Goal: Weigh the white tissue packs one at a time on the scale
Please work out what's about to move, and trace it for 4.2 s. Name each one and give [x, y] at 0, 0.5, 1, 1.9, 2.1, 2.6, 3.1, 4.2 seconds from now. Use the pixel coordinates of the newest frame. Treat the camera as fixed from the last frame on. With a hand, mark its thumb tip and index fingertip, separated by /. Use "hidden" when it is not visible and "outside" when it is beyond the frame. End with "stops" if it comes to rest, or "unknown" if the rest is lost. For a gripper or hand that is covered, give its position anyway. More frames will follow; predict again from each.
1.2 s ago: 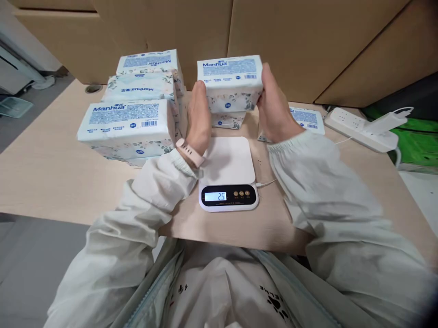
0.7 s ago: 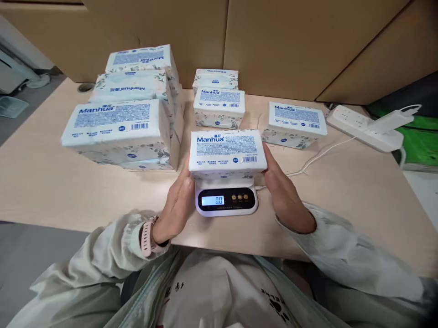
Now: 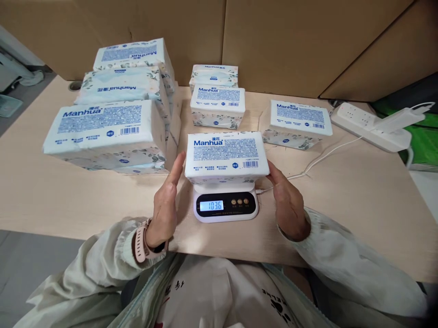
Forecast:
white tissue pack: [226, 158] [226, 158] [226, 158] [226, 158] [227, 157] [286, 147] [302, 143] [299, 121]
white tissue pack: [218, 106] [218, 106] [218, 106] [218, 106] [218, 106] [218, 106] [218, 106] [235, 116]
right hand: [270, 184]/[266, 157] [271, 185]/[263, 160] [271, 185]/[263, 160] [270, 186]/[263, 160] [270, 186]/[263, 160] [294, 174]/[323, 153] [291, 159]/[329, 131] [276, 135]/[252, 114]

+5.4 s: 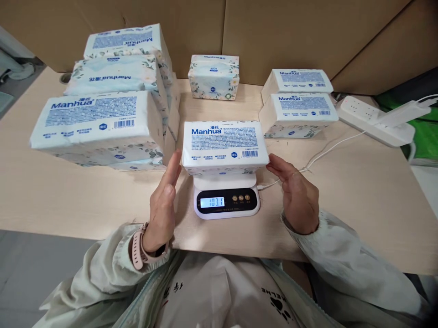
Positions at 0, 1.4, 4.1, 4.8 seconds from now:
white tissue pack: [214, 77] [214, 77] [228, 131] [227, 149]
left hand: [171, 183]/[178, 152] [174, 180]/[178, 152] [194, 162]/[191, 130] [172, 185]/[171, 155]

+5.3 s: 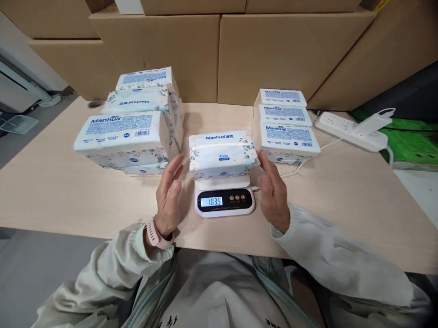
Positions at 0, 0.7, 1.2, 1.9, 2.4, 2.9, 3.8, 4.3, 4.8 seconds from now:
white tissue pack: [222, 155] [222, 155] [222, 155] [224, 153] [216, 128] [220, 124] [223, 101] stops
white tissue pack: [122, 137] [122, 137] [122, 137] [122, 137] [122, 137] [122, 137] [131, 137] [225, 157] [289, 85]
left hand: [178, 179]/[179, 157] [182, 178]/[185, 159] [182, 179]/[183, 160] [199, 174]/[195, 151] [202, 124]/[203, 128] [202, 136]/[199, 125] unknown
right hand: [260, 178]/[263, 152] [260, 178]/[261, 151] [260, 179]/[259, 153] [252, 172]/[256, 144] [235, 140]/[237, 116] [212, 128]/[213, 139] [162, 153]/[157, 115] [259, 172]/[256, 146] [263, 182]/[258, 155]

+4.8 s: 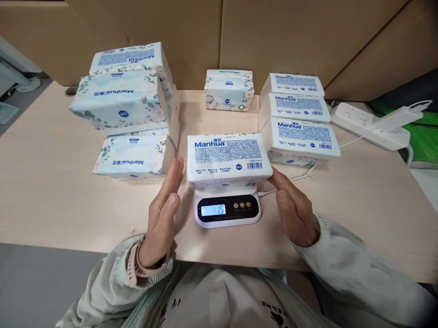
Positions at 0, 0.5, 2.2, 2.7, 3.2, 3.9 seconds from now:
white tissue pack: [134, 155] [134, 155] [134, 155] [132, 162] [215, 156] [230, 155]
left hand: [177, 192]/[177, 160] [177, 192]/[181, 162] [316, 14]/[340, 15] [76, 160]/[117, 148] [160, 186]/[178, 145] [170, 178]/[187, 152]
right hand: [274, 193]/[269, 162] [275, 195]/[269, 162] [400, 53]/[401, 27] unknown

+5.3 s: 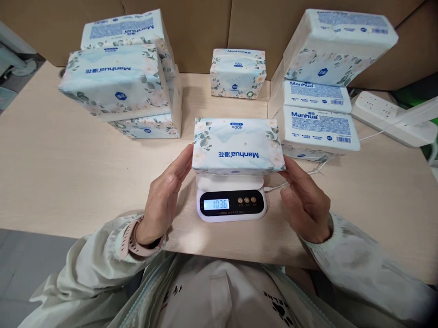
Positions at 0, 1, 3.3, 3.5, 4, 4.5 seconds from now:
white tissue pack: [237, 147] [238, 146] [342, 68] stops
white tissue pack: [115, 82] [115, 82] [220, 122] [227, 140] stops
left hand: [171, 169]/[195, 145] [170, 169]/[193, 145] [167, 180]/[171, 124] [193, 182]/[191, 134] [182, 183]/[175, 132] [169, 173]/[174, 160]

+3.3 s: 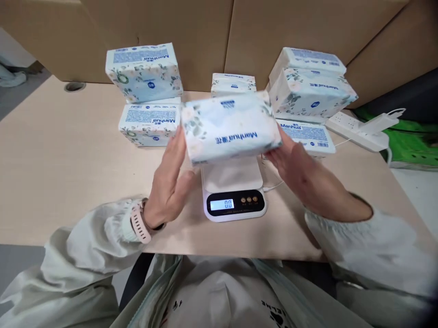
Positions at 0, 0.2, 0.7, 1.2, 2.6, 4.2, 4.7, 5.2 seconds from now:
white tissue pack: [230, 128] [233, 144] [235, 142] [235, 142] [345, 114] [332, 115] stops
white tissue pack: [149, 123] [149, 123] [149, 123] [149, 123] [149, 123] [180, 110] [240, 151] [240, 151]
left hand: [187, 175]/[190, 129] [205, 180]/[204, 139] [196, 181]/[190, 137] [186, 171]/[188, 161] [281, 171]/[296, 116] [122, 116]/[155, 127] [189, 166]/[196, 141] [185, 164]/[197, 145]

